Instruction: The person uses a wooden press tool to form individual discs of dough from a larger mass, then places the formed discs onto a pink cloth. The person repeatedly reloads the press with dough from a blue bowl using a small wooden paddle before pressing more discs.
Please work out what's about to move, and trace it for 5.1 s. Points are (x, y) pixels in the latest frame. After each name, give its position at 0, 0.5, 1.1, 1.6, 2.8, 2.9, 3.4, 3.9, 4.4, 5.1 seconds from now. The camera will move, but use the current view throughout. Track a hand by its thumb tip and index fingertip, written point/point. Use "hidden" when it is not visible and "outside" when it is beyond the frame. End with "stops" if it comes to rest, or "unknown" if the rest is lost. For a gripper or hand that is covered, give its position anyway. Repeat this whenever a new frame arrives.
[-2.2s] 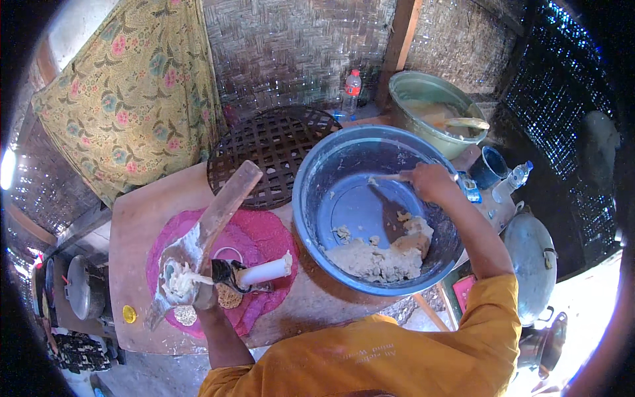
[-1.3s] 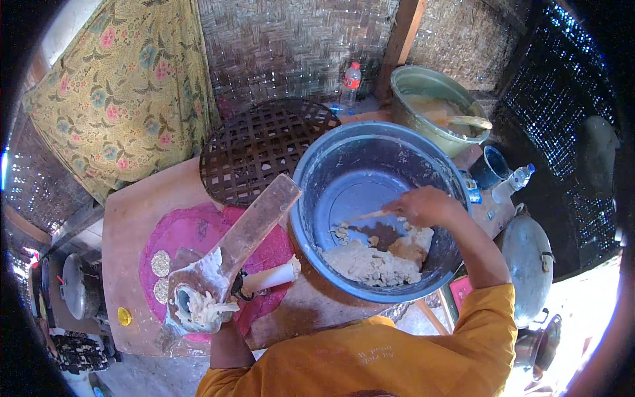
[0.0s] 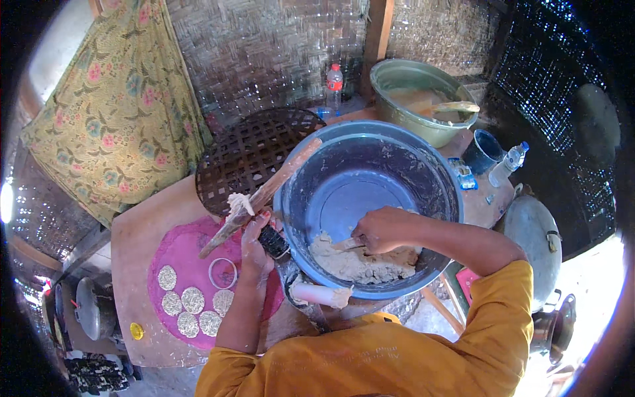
wooden press half with black barrel: (248, 208) (210, 201) (359, 186) (333, 162) (333, 175) (307, 164) (319, 141) (281, 135) (88, 239) (154, 328)
wooden press half with white plunger: (298, 290) (194, 271) (232, 216) (216, 202) (220, 235) (204, 249) (218, 231) (192, 233) (216, 308) (138, 314)
small wooden paddle: (349, 244) (416, 231) (420, 205) (472, 191) (440, 225) (449, 198) (398, 169) (378, 214) (403, 259) (403, 259)
left hand: (263, 211)/(265, 216) (237, 208)/(222, 185) (372, 203)/(350, 164) (341, 170)/(316, 136) (351, 187)/(337, 157) (337, 174)/(329, 151) (340, 149)/(323, 127) (298, 140)/(282, 122) (95, 244)/(107, 244) (166, 341)/(165, 326)
right hand: (371, 244)/(367, 242) (465, 232)/(446, 218) (441, 226)/(423, 199) (519, 232)/(521, 198) (476, 248)/(469, 225) (484, 234)/(494, 207) (426, 212)/(420, 185) (419, 243)/(409, 223) (268, 281)/(233, 284) (167, 359)/(140, 304)

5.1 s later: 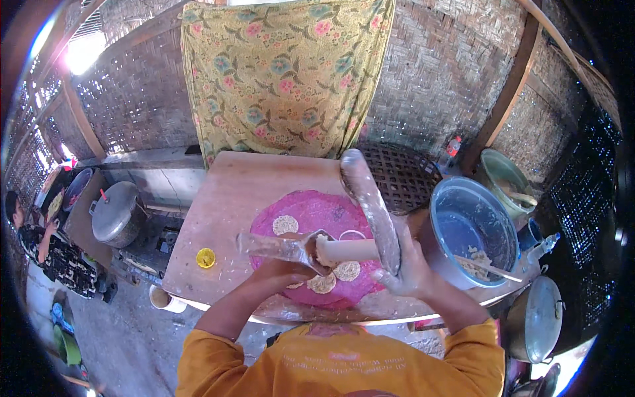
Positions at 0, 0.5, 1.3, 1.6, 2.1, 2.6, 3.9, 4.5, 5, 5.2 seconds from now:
wooden press half with black barrel: (313, 252) (326, 247) (369, 214) (358, 224) (365, 227) (360, 226) (242, 254) (238, 280) (230, 258) (257, 229)
wooden press half with white plunger: (375, 218) (348, 221) (392, 199) (373, 211) (378, 218) (369, 217) (255, 267) (251, 292) (239, 270) (265, 226)
white ring mold: (352, 239) (352, 239) (352, 239) (352, 239) (352, 239) (352, 239) (351, 244) (322, 227) (319, 231) (319, 231)
left hand: (326, 268)/(328, 254) (342, 270)/(344, 250) (348, 148)/(365, 150) (328, 165)/(341, 166) (334, 177)/(347, 179) (324, 174)/(338, 175) (154, 191)/(179, 239) (153, 247)/(197, 280) (141, 235)/(190, 253) (168, 173)/(203, 185)
right hand: (369, 272)/(388, 210) (367, 263)/(369, 211) (416, 227)/(389, 244) (392, 239)/(383, 254) (393, 241)/(393, 256) (381, 241)/(387, 256) (372, 240)/(368, 236) (336, 217)/(339, 219) (334, 219)/(337, 213) (330, 216)/(325, 215)

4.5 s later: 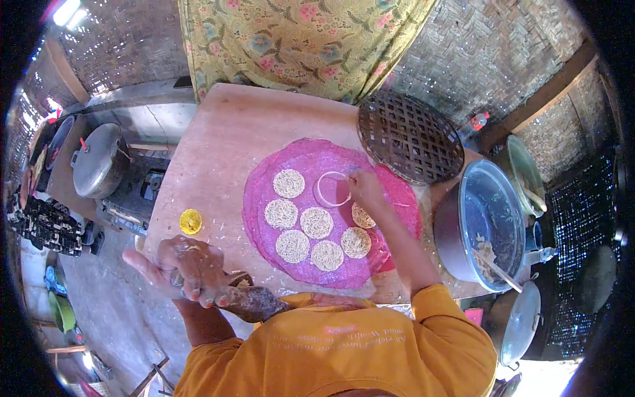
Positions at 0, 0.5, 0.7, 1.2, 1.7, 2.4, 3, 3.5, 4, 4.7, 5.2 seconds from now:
wooden press half with black barrel: (236, 286) (225, 267) (265, 225) (333, 175) (345, 181) (339, 183) (311, 163) (186, 239) (186, 249) (180, 251) (180, 249)
wooden press half with white plunger: (254, 303) (240, 286) (276, 220) (344, 164) (352, 170) (345, 171) (319, 156) (194, 247) (193, 259) (188, 262) (188, 260)
left hand: (121, 248)/(182, 291) (100, 239)/(168, 269) (129, 137)/(179, 156) (271, 116)/(288, 121) (287, 127)/(299, 134) (283, 120)/(297, 126) (235, 124)/(244, 131) (84, 221)/(130, 251) (95, 247)/(137, 271) stops
right hand: (350, 179)/(352, 181) (349, 181)/(352, 173) (350, 187)/(342, 180) (373, 167)/(367, 195) (378, 174)/(389, 205) (370, 183)/(380, 209) (352, 183)/(333, 188) (351, 189)/(349, 187) (342, 189)/(346, 187) (344, 185)/(347, 187) (348, 187)/(340, 183)

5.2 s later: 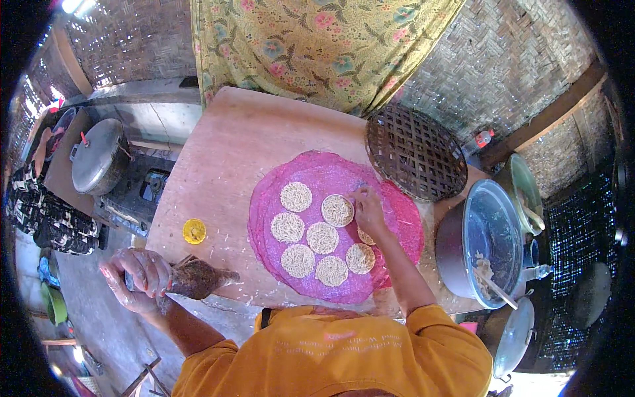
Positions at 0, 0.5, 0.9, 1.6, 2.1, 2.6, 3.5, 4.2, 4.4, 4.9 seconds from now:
wooden press half with black barrel: (189, 267) (190, 267) (197, 265) (316, 287) (430, 310) (489, 206) (517, 206) (516, 206) (547, 206) (546, 236)
wooden press half with white plunger: (196, 279) (198, 280) (204, 278) (330, 281) (494, 329) (553, 282) (503, 231) (506, 232) (555, 179) (535, 203)
small wooden paddle: (496, 289) (496, 289) (496, 289) (496, 289) (496, 289) (496, 289) (489, 267) (494, 295) (532, 295) (563, 265)
white ring mold: (337, 210) (350, 195) (362, 200) stops
left hand: (97, 265)/(138, 288) (101, 266)/(141, 290) (105, 259)/(145, 284) (335, 299)/(342, 274) (418, 326)/(430, 314) (486, 237)/(487, 224) (520, 225)/(521, 212) (516, 224)/(524, 219) (541, 219)/(551, 211) (542, 245)/(551, 228)
right hand: (354, 202)/(346, 197) (362, 195)/(362, 194) (379, 195)/(380, 192) (369, 301)/(368, 284) (479, 332)/(506, 303) (589, 261)/(593, 255) (496, 275)/(492, 269) (506, 307)/(500, 296) (538, 314)/(540, 298) (557, 277)/(558, 272)

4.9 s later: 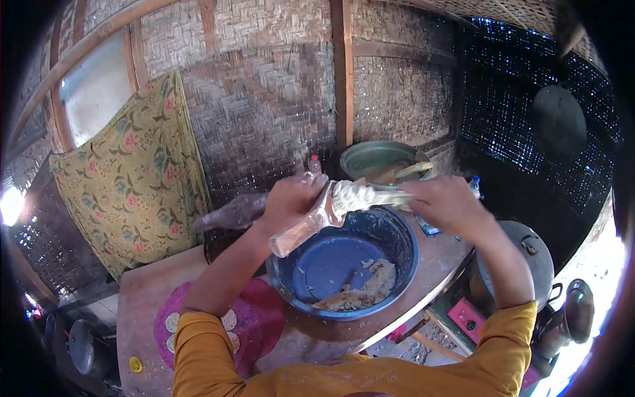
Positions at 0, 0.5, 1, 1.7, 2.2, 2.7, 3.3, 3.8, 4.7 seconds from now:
wooden press half with black barrel: (329, 203) (293, 201) (295, 195) (286, 199) (307, 192) (237, 175) (171, 286) (179, 340) (158, 291)
wooden press half with white plunger: (243, 210) (217, 239) (219, 249) (218, 263) (233, 248) (225, 245) (257, 302) (162, 306) (157, 259)
small wooden paddle: (382, 198) (367, 212) (374, 219) (373, 201) (356, 204) (370, 289) stops
left hand: (336, 214)/(326, 191) (308, 217)/(297, 193) (318, 207)/(306, 185) (316, 210)/(303, 192) (317, 189)/(305, 177) (246, 182)/(244, 172) (185, 283)/(180, 273) (185, 355)/(189, 331) (108, 235)/(128, 211)
right hand: (404, 212)/(406, 204) (414, 233)/(400, 206) (414, 232)/(400, 208) (410, 228)/(399, 195) (374, 237)/(368, 212) (380, 282)/(373, 270) (266, 285)/(241, 302) (180, 351)/(166, 292) (210, 293)/(202, 323)

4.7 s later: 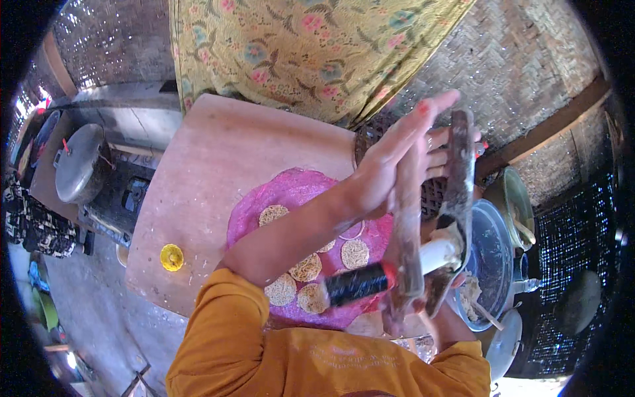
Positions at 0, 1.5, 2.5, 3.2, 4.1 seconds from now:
wooden press half with black barrel: (405, 258) (356, 210) (358, 203) (196, 241) (190, 310)
wooden press half with white plunger: (454, 223) (375, 198) (372, 192) (208, 240) (200, 315)
left hand: (427, 113)/(458, 99) (320, 134)/(343, 140) (298, 134)/(310, 141) (52, 216)/(120, 244) (79, 307)/(142, 324)
right hand: (448, 279)/(379, 283) (392, 226)/(385, 242) (389, 218)/(359, 218) (368, 217)/(367, 215) (364, 213)/(364, 212)

